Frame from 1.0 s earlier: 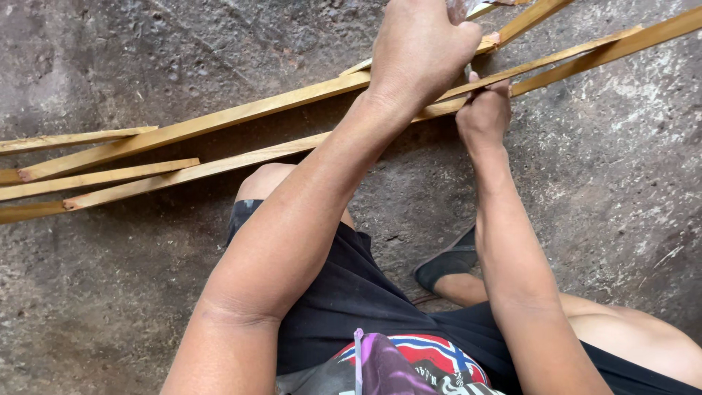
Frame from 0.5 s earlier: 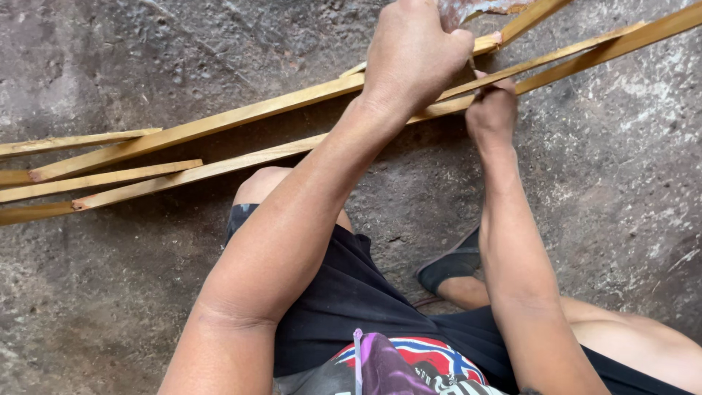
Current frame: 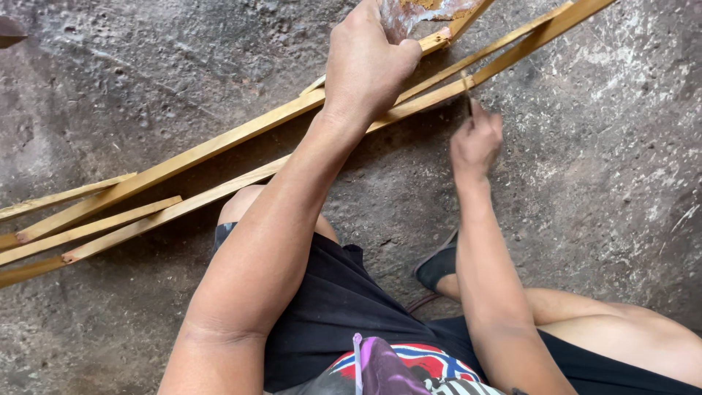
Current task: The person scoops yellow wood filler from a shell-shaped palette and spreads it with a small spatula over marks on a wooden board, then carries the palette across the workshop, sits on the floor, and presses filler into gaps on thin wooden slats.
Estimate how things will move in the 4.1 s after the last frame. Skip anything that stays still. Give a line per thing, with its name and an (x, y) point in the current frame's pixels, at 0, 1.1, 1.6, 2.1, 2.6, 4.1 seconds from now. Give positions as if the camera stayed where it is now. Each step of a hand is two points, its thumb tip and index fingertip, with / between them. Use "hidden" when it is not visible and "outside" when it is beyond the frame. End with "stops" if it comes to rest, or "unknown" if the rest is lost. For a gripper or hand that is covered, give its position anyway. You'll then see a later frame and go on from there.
shell-shaped palette with yellow filler: (420, 13) (401, 11) (400, 9) (396, 11) stops
small spatula: (467, 97) (450, 53) (426, 62) (435, 62) (429, 61) (433, 54)
left hand: (404, 42)/(391, 20) (395, 34)/(386, 28) (388, 37)/(381, 30) (388, 38)/(382, 31) (387, 39)/(379, 38) (390, 36)/(382, 27)
right hand: (476, 97)/(477, 68) (449, 43)/(448, 35) (433, 62)/(437, 52) (433, 59)/(429, 71) (437, 70)/(428, 62) (434, 39)/(450, 43)

